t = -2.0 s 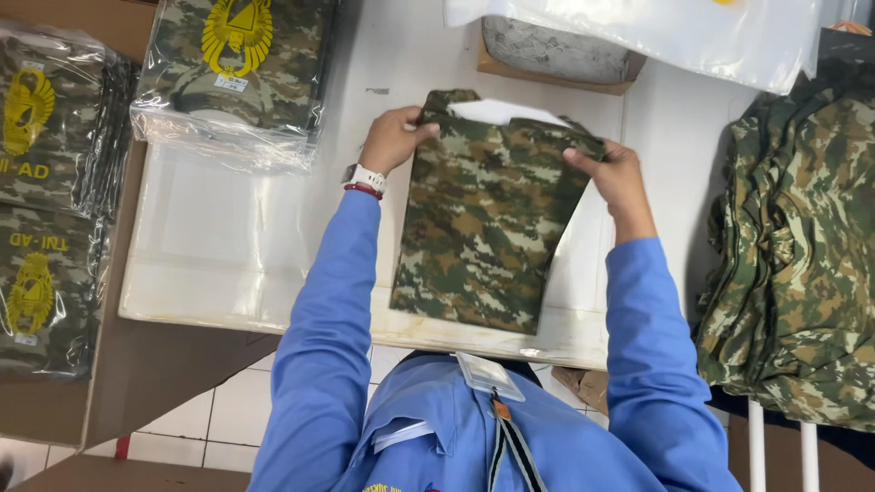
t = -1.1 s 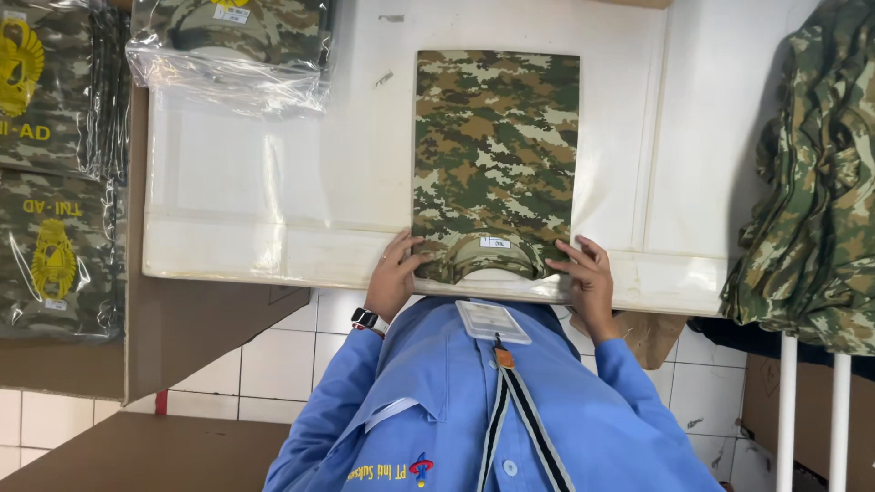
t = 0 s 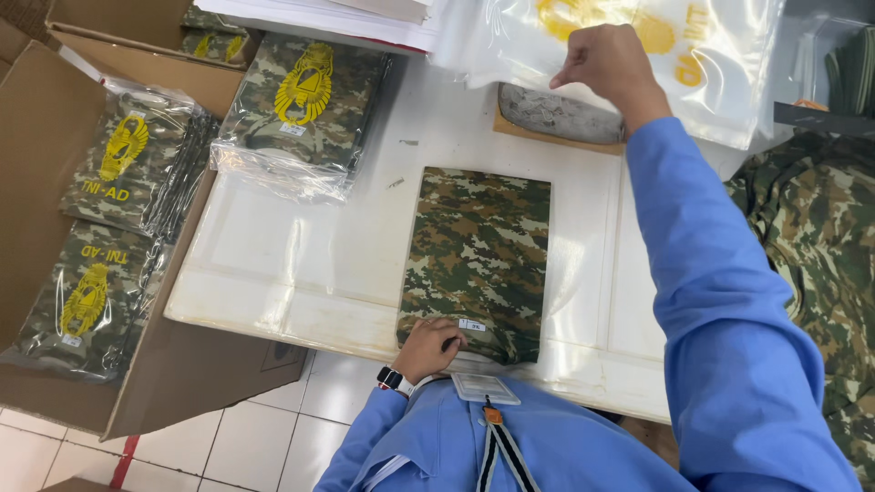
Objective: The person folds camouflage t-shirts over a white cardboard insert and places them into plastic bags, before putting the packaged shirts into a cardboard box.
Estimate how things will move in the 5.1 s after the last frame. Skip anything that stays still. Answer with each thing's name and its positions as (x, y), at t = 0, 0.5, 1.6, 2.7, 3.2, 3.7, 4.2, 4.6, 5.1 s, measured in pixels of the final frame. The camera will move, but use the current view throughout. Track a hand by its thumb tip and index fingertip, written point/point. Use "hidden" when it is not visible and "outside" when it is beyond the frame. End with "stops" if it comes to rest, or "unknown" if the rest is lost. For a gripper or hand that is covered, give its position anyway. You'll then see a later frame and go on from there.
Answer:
clear plastic bag with yellow emblem: (615, 34) (613, 64) (516, 285) (456, 228) (428, 240) (422, 239) (384, 74) (466, 126) (476, 134)
left hand: (457, 349)/(465, 354) (448, 282)/(467, 279) (414, 301)/(412, 293) (341, 261)/(347, 246) (442, 289)/(455, 273) (384, 310)/(367, 292) (304, 90)/(305, 62) (418, 173)/(411, 150) (434, 173)/(429, 159)
right hand: (562, 84)/(579, 83) (533, 118)/(542, 134) (532, 372)/(535, 373) (445, 275)/(423, 263) (494, 257)/(524, 238) (521, 304)/(517, 290) (476, 91)/(492, 81) (544, 180)/(556, 188) (561, 188)/(555, 196)

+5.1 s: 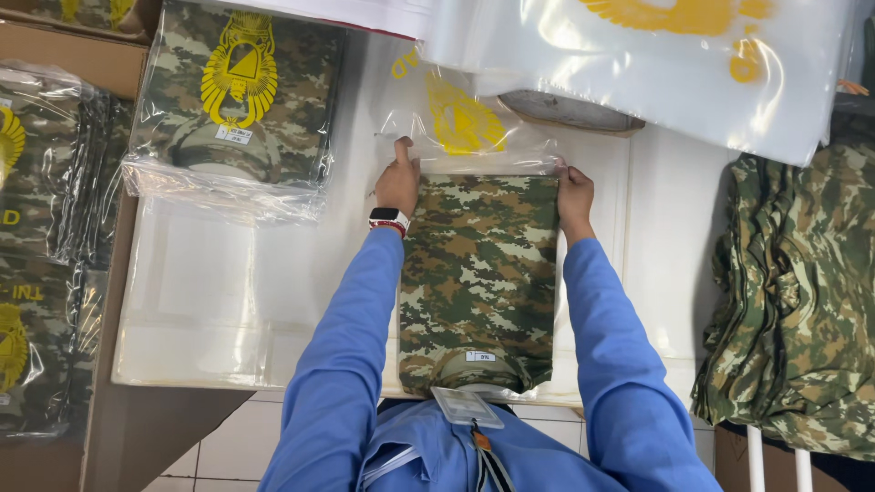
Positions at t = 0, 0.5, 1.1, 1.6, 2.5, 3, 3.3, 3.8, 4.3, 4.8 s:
folded camouflage t-shirt: (480, 280) (480, 280) (480, 280) (466, 302) (476, 299) (476, 299) (476, 299) (471, 254) (448, 206) (273, 79)
clear plastic bag with yellow emblem: (465, 116) (459, 142) (457, 143) (454, 134) (454, 142) (471, 233) (469, 270) (468, 244) (461, 208) (294, 86)
left hand: (419, 170)/(411, 153) (410, 199)/(404, 179) (405, 187)/(399, 162) (394, 210)/(384, 181) (391, 228)/(378, 229) (398, 351)/(388, 354) (393, 388)/(386, 394) (399, 339)/(381, 323) (308, 356)/(305, 342) (288, 379)/(288, 357)
right hand: (560, 172)/(554, 181) (547, 232)/(541, 228) (418, 281)/(400, 276) (400, 263)/(407, 267) (544, 240)/(548, 253) (547, 379)/(552, 375) (547, 403)/(553, 399) (565, 333)/(561, 321) (497, 272)/(503, 256) (317, 114)/(334, 100)

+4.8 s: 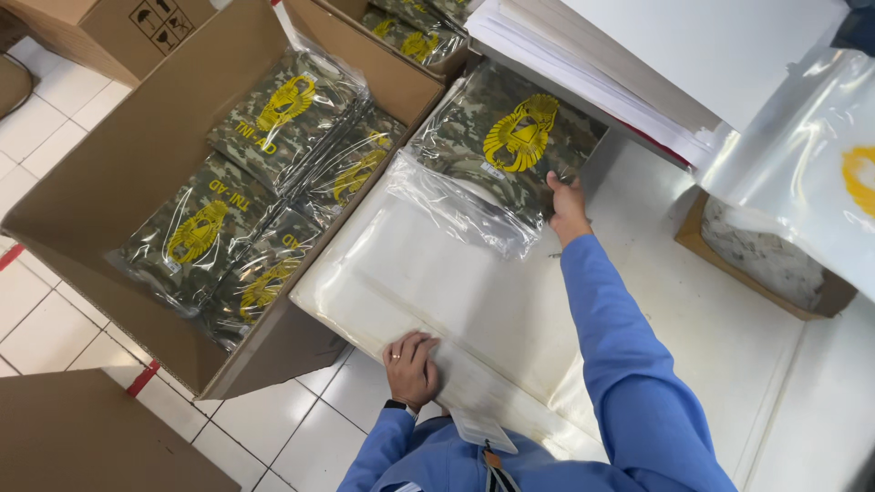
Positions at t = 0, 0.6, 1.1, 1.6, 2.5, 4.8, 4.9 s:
folded camouflage t-shirt: (506, 141) (492, 142) (464, 117) stops
clear plastic bag with yellow emblem: (502, 150) (492, 146) (536, 241) stops
left hand: (429, 368)/(439, 350) (430, 366)/(439, 348) (430, 360)/(442, 348) (465, 357)/(485, 343) outside outside outside
right hand: (552, 180)/(563, 176) (544, 171)/(581, 171) (682, 428)/(692, 415) outside outside unknown

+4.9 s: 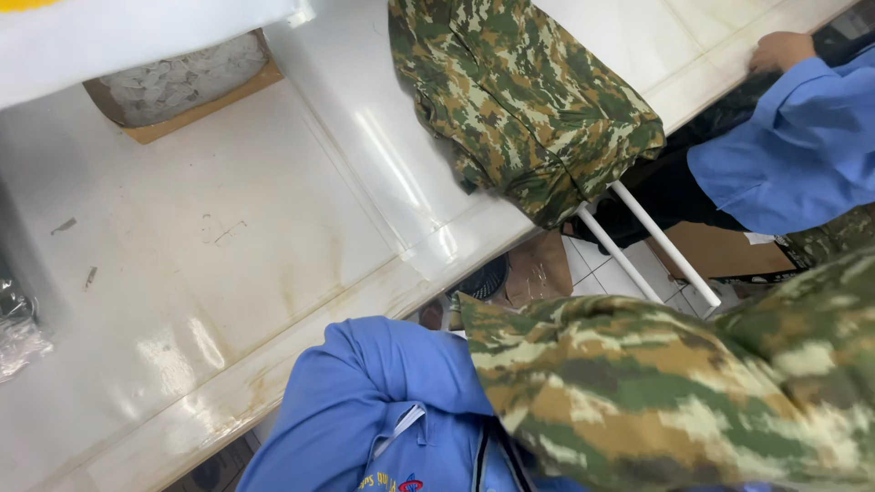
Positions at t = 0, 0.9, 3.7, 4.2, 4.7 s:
bunch of camouflage t-shirts: (677, 390) (533, 165) (547, 155) stops
camouflage t-shirt: hidden (543, 131) (77, 413) (175, 339) (224, 301)
left hand: (637, 318)/(631, 290) (501, 137)/(488, 107) unknown

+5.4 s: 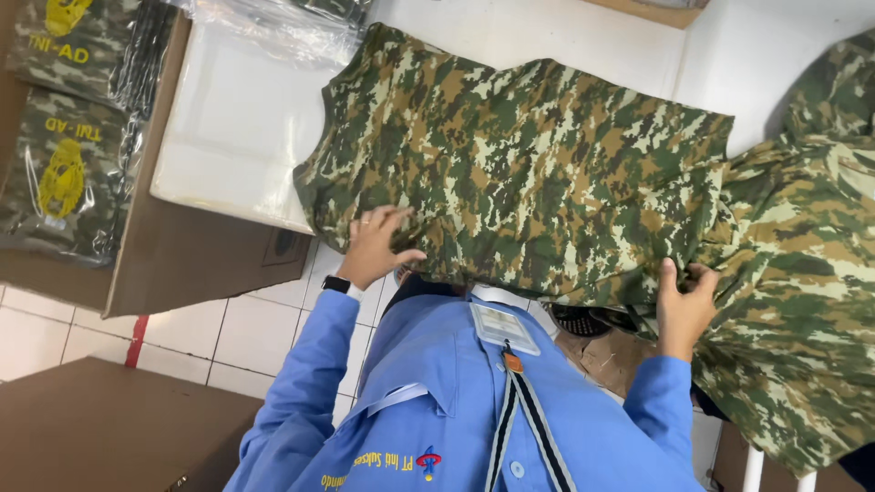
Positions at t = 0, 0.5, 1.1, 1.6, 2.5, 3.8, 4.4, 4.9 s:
camouflage t-shirt: (513, 184) (513, 193) (507, 182) (510, 161) (494, 127) stops
left hand: (420, 254)/(408, 219) (298, 279)/(295, 278) (361, 114)/(362, 84) (400, 142)/(397, 139) (432, 56)/(419, 23) (355, 199)/(338, 169) (389, 192)/(380, 192) (186, 245)/(151, 245)
right hand: (669, 272)/(690, 277) (680, 282)/(712, 259) (679, 139)/(698, 132) (682, 129)/(705, 119) (670, 111)/(693, 96) (574, 202)/(612, 177) (575, 202)/(606, 177) (577, 178)/(605, 163)

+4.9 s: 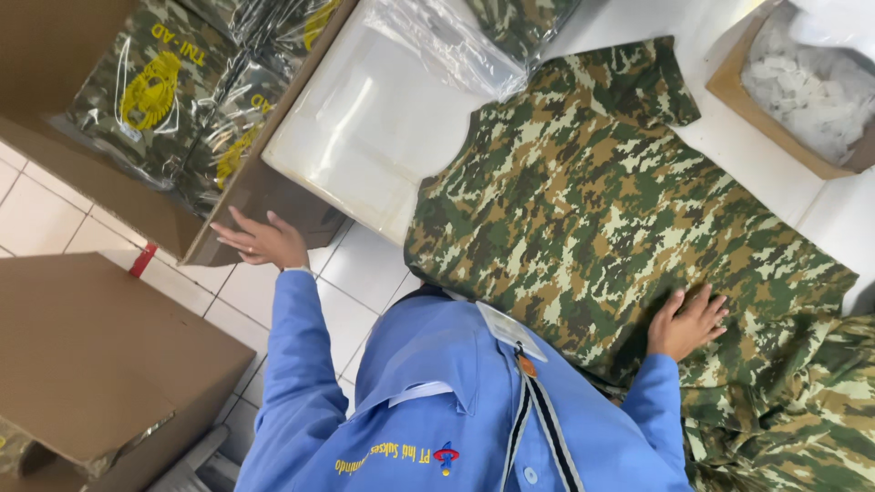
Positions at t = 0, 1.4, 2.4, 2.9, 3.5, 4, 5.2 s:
camouflage t-shirt: (602, 225) (602, 225) (602, 225) (602, 225) (602, 225) (602, 225) (688, 264)
white cardboard insert: hidden hidden (600, 266) (565, 234) (551, 212) (551, 206) (538, 229)
left hand: (274, 220)/(243, 212) (388, 140)/(379, 120) (494, 229)/(494, 213) (415, 198)/(412, 174) (484, 249)/(478, 213) (481, 251)/(477, 211) (496, 147)/(503, 141)

